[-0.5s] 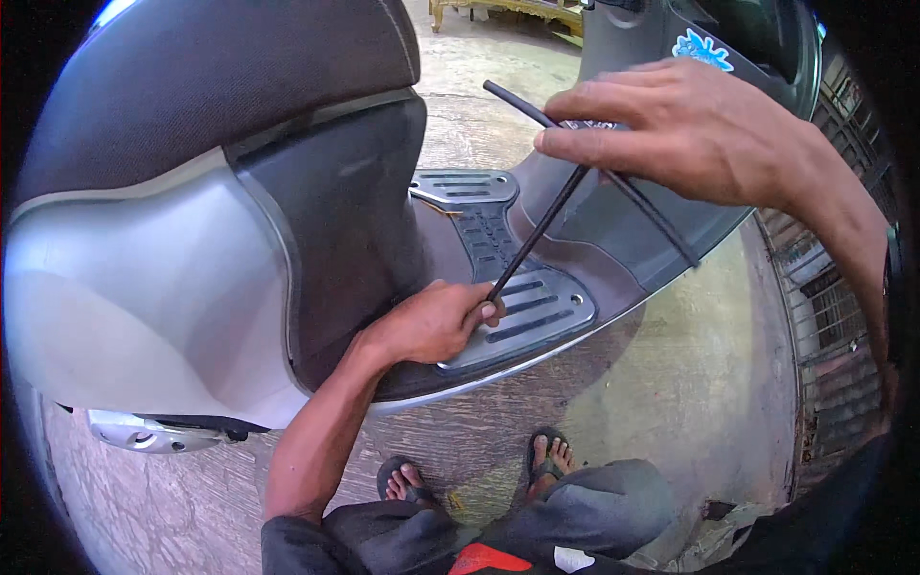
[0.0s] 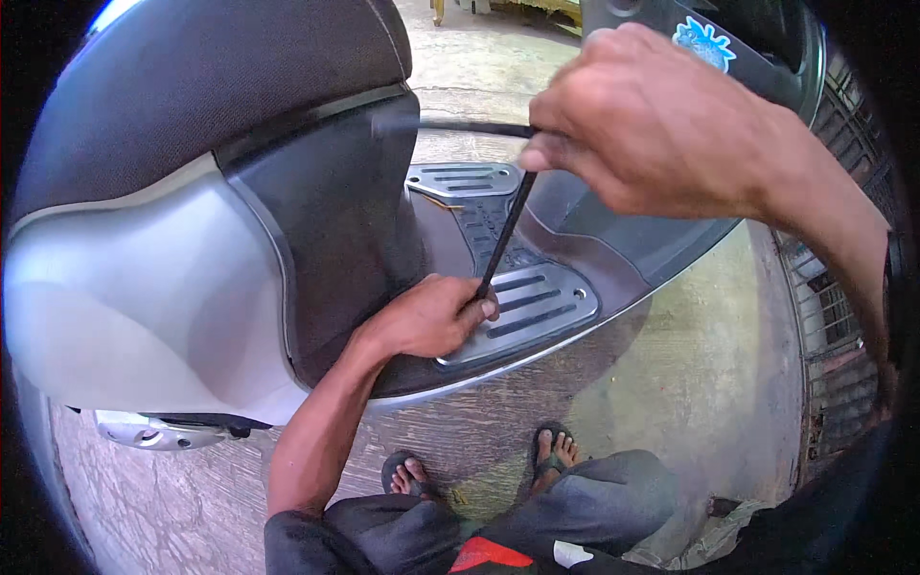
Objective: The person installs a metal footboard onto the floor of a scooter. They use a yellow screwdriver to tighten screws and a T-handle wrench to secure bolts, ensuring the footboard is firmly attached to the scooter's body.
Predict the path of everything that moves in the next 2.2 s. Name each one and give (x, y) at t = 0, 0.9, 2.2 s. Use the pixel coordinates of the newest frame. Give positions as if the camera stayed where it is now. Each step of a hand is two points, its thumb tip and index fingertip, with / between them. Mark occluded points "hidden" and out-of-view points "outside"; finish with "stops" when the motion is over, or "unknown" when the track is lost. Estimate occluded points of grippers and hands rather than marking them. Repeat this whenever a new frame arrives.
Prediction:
black T-handle wrench: (520, 198) (587, 147) (586, 163)
left hand: (487, 305)/(486, 309) (587, 264)/(585, 253) (588, 272)/(582, 251)
right hand: (550, 155)/(584, 144) (728, 138)/(689, 122) (592, 204)/(592, 155)

